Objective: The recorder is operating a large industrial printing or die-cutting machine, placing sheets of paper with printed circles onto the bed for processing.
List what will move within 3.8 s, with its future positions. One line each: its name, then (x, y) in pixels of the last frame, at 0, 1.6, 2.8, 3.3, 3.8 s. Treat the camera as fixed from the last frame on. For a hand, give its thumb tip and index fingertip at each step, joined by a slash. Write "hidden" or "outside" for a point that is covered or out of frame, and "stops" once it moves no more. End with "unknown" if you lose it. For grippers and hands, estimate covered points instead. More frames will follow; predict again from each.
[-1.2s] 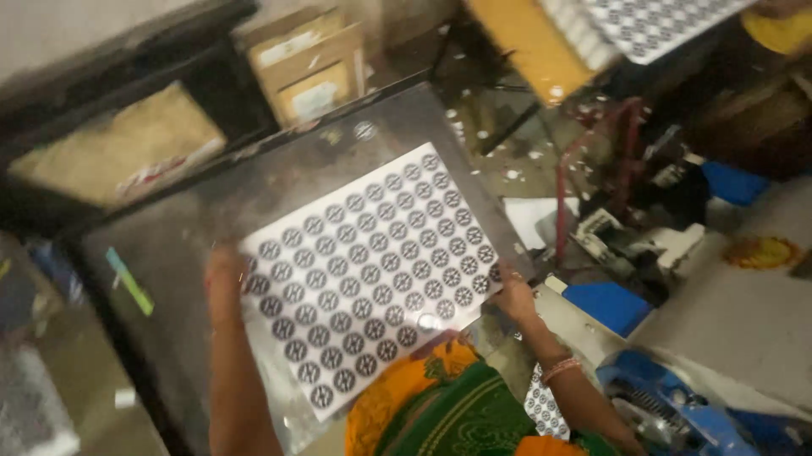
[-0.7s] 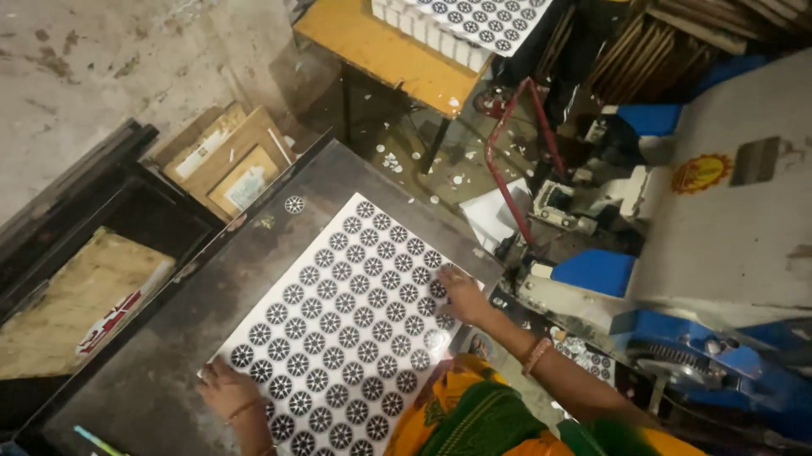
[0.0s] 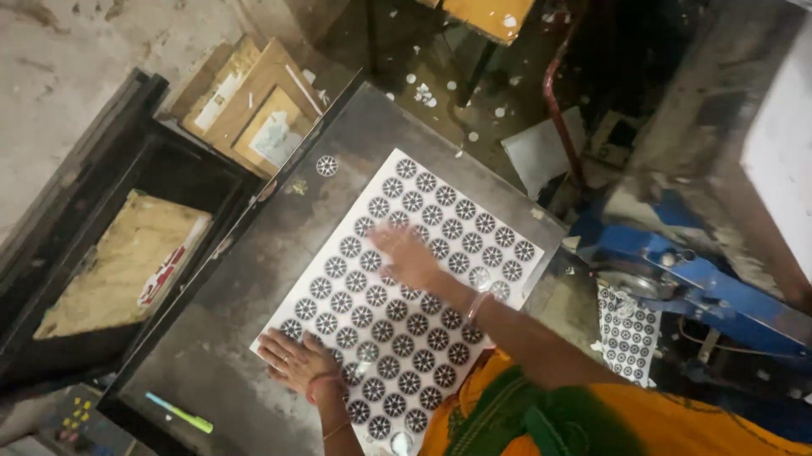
white sheet with printed circles: hidden hidden (627, 137) (414, 298) (396, 294)
right hand: (375, 270)/(365, 231) (538, 274)/(537, 245) (595, 216)/(584, 190) (501, 275)/(491, 253) (531, 264)/(516, 226)

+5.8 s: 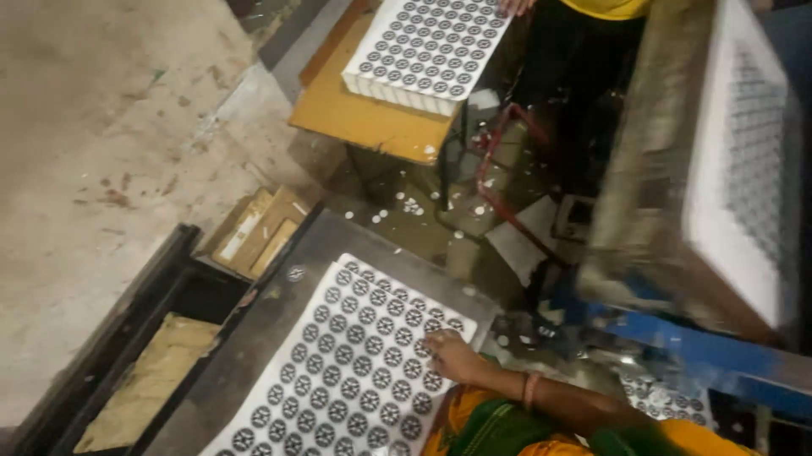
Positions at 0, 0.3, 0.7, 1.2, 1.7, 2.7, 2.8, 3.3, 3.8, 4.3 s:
white sheet with printed circles: (345, 380) (331, 400) (339, 388) (384, 332) (384, 332) hidden hidden hidden hidden hidden
white sheet with printed circles: (754, 165) hidden hidden hidden (650, 201) (330, 396) (337, 394) (336, 388) (341, 356) (341, 356)
white sheet with printed circles: hidden hidden hidden (450, 19) (450, 19) hidden hidden hidden hidden (540, 203)
right hand: (430, 365)/(422, 342) (468, 368)/(438, 314) (463, 348)/(457, 316) (652, 251)/(637, 258) (579, 223)/(602, 204) (447, 367)/(420, 317) (461, 363)/(436, 316) (470, 345)/(466, 315) (807, 156)/(788, 177) (503, 264)/(512, 241)

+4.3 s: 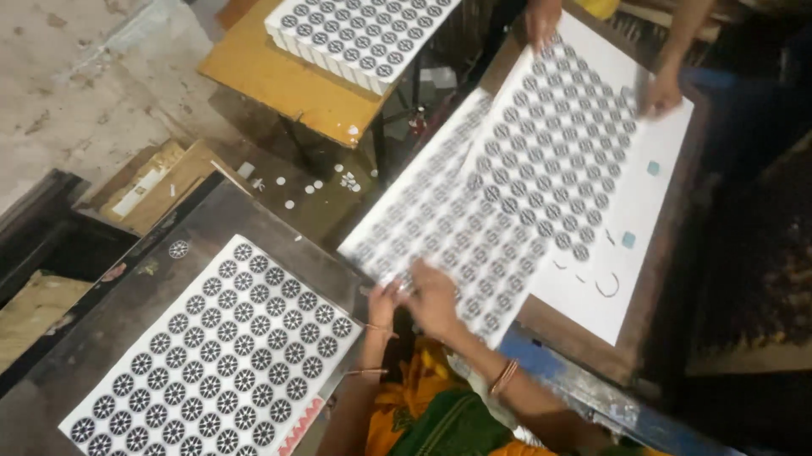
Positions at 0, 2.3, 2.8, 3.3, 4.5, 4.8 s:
white sheet with printed circles: (450, 234) (213, 365) (213, 365) hidden hidden hidden
white sheet with printed circles: (556, 142) (598, 227) (312, 305) (181, 398) (214, 345) (214, 345)
white sheet with printed circles: hidden (577, 105) (577, 105) hidden hidden (585, 208)
left hand: (394, 288)/(396, 284) (405, 309)/(403, 291) (225, 355)/(221, 354) (74, 453)/(59, 452) (342, 303)/(337, 285) (408, 290)/(405, 273)
right hand: (400, 294)/(416, 269) (530, 230)/(556, 219) (348, 337)/(345, 319) (317, 362)/(305, 323) (728, 218)/(698, 234) (517, 212)/(552, 195)

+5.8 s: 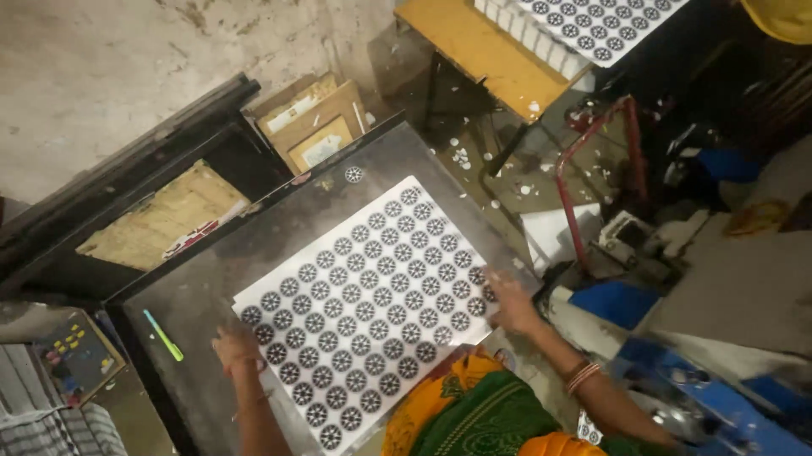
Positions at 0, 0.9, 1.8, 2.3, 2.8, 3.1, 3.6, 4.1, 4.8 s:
white sheet with printed circles: (368, 310) (425, 278) (425, 278) hidden hidden hidden hidden hidden hidden
white sheet with printed circles: hidden hidden (605, 216) (371, 303) (347, 300) (368, 286) (468, 253) (468, 253) hidden
white sheet with printed circles: hidden hidden outside hidden hidden hidden hidden (673, 206) (368, 306)
left hand: (252, 322)/(237, 326) (386, 268)/(377, 252) (466, 249)/(462, 244) (273, 324)/(253, 316) (247, 300)/(242, 299) (257, 279)/(245, 273) (422, 255)/(416, 239) (564, 252)/(558, 246) (265, 322)/(251, 325)
right hand: (487, 316)/(484, 269) (616, 283)/(612, 284) (538, 281)/(537, 254) (461, 313)/(457, 291) (477, 313)/(486, 271) (489, 311)/(499, 271) outside (595, 249)/(619, 223) (461, 317)/(457, 288)

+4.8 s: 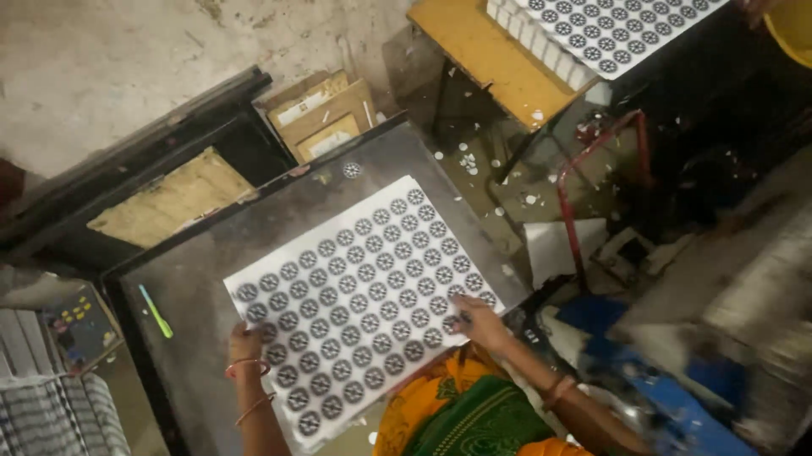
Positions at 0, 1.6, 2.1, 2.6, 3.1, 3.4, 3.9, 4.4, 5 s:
white sheet with printed circles: (362, 310) (397, 257) (397, 257) hidden hidden hidden hidden hidden hidden
white sheet with printed circles: hidden outside (486, 236) (355, 293) (366, 293) (369, 279) (369, 279) (369, 279) hidden
white sheet with printed circles: hidden outside outside hidden hidden hidden outside (545, 227) (360, 301)
left hand: (262, 320)/(248, 322) (558, 275)/(561, 260) (365, 261)/(360, 264) (252, 302)/(229, 294) (268, 277)/(254, 267) (378, 255)/(373, 242) (553, 283)/(558, 263) (452, 244)/(445, 248) (243, 316)/(231, 317)
right hand: (456, 325)/(454, 296) (736, 244)/(777, 243) (508, 275)/(505, 259) (478, 325)/(475, 269) (491, 311)/(502, 277) (566, 302)/(565, 292) outside (531, 281)/(532, 259) (462, 310)/(463, 272)

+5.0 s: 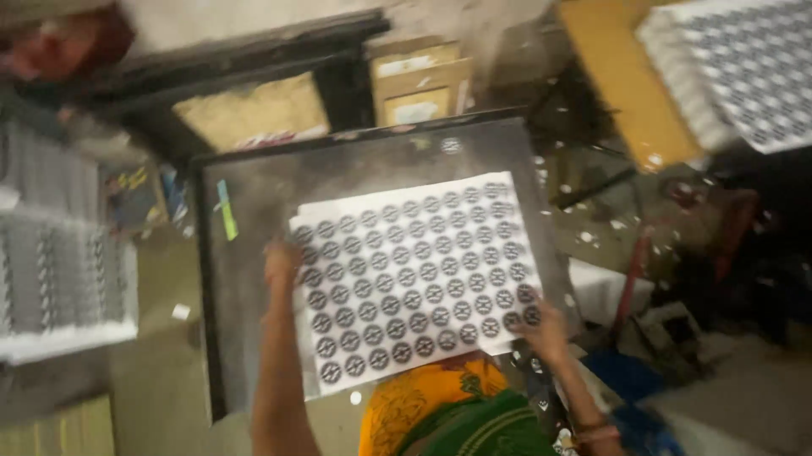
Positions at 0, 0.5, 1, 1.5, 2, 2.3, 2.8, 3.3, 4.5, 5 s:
white sheet with printed circles: (416, 279) (423, 264) (395, 268) (395, 268) (395, 268) hidden hidden hidden hidden hidden
white sheet with printed circles: hidden hidden hidden outside (613, 293) (459, 270) (406, 259) (415, 268) (415, 268) hidden
white sheet with printed circles: hidden hidden hidden outside outside hidden hidden hidden (607, 287) (421, 260)
left hand: (303, 246)/(292, 242) (323, 207)/(320, 199) (483, 272)/(488, 254) (627, 354)/(639, 342) (475, 251)/(466, 253) (363, 255)/(347, 252) (321, 202)/(314, 184) (362, 199)/(359, 185) (467, 261)/(465, 250) (319, 245)/(310, 240)
right hand: (513, 329)/(528, 294) (522, 330)/(543, 299) (748, 430)/(733, 429) outside (591, 339)/(593, 318) (532, 316)/(534, 297) (535, 336)/(550, 285) (550, 324)/(564, 307) (585, 342)/(587, 321) (511, 308)/(520, 280)

